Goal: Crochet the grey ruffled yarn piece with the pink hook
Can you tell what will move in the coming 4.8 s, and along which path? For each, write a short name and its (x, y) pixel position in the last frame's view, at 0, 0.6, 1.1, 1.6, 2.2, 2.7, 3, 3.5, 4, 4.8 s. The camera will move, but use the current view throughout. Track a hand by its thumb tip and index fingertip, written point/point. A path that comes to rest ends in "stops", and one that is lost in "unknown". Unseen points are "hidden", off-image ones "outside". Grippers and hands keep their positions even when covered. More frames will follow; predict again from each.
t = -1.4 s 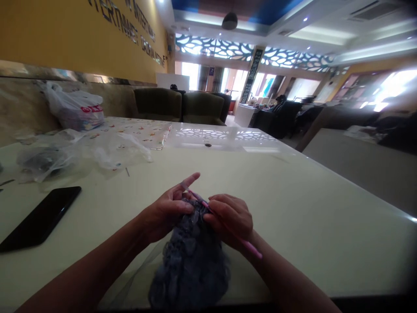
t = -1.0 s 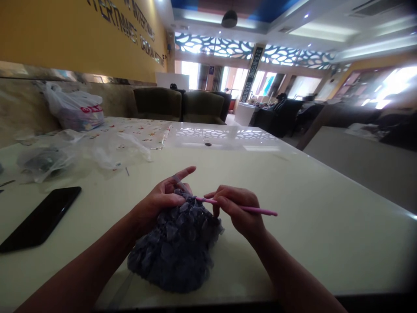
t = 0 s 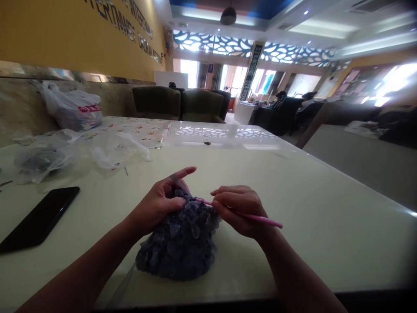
grey ruffled crochet piece: (179, 238) (178, 239) (191, 246) (191, 249) (200, 256) (178, 219) (176, 206) (175, 212) (179, 215) (170, 211)
pink crochet hook: (241, 214) (243, 211) (224, 217) (217, 223) (220, 218) (184, 179) (170, 172) (173, 183) (168, 183) (165, 181)
left hand: (189, 200)/(194, 168) (187, 199)/(192, 168) (199, 202)/(200, 174) (198, 205)/(203, 182) (204, 213)/(208, 197) (169, 169)/(170, 183) (159, 167)/(157, 178) (161, 169)/(162, 184) (158, 172)/(155, 183) (159, 173)/(154, 185)
right hand: (212, 204)/(217, 217) (213, 203)/(217, 216) (204, 205)/(207, 212) (201, 206)/(201, 211) (202, 203)/(204, 209) (195, 205)/(204, 205) (201, 199)/(217, 205) (196, 218)/(216, 213) (204, 190)/(206, 205) (176, 229)/(175, 201)

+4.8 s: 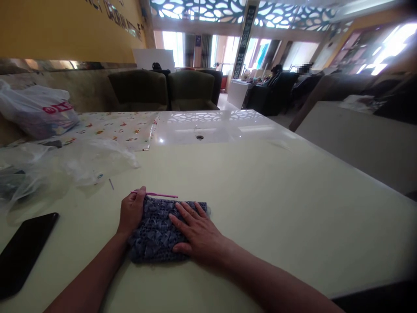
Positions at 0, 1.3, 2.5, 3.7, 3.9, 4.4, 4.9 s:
grey ruffled crochet piece: (164, 230) (170, 272) (157, 261) (162, 272) (184, 276) (186, 281) (165, 290)
pink crochet hook: (156, 195) (211, 237) (208, 238) (197, 231) (201, 233) (199, 234) (192, 248)
left hand: (147, 188)/(144, 201) (160, 207)/(175, 198) (162, 225)/(167, 186) (168, 232)/(178, 197) (177, 232)/(186, 210) (176, 227)/(169, 184) (169, 228)/(178, 192)
right hand: (172, 251)/(169, 216) (189, 218)/(180, 221) (182, 230)/(170, 233) (178, 228)/(178, 234) (180, 222)/(183, 228) (176, 226)/(177, 235) (177, 227)/(176, 231)

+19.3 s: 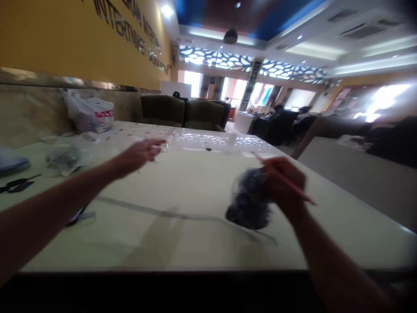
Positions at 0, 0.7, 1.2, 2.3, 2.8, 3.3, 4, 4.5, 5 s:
grey ruffled crochet piece: hidden (198, 204) (198, 214) (178, 205) (190, 212) (187, 211) (194, 207) (186, 213) (174, 205)
pink crochet hook: hidden (217, 182) (213, 185) (213, 197) (204, 208) (207, 195) (214, 190) (203, 199) (215, 189)
left hand: (163, 149)/(165, 142) (181, 162)/(185, 161) (195, 176)/(198, 163) (186, 186)/(193, 162) (193, 182)/(188, 166) (189, 183)/(194, 168) (195, 184)/(199, 173) (196, 184)/(192, 169) (182, 178)/(192, 165)

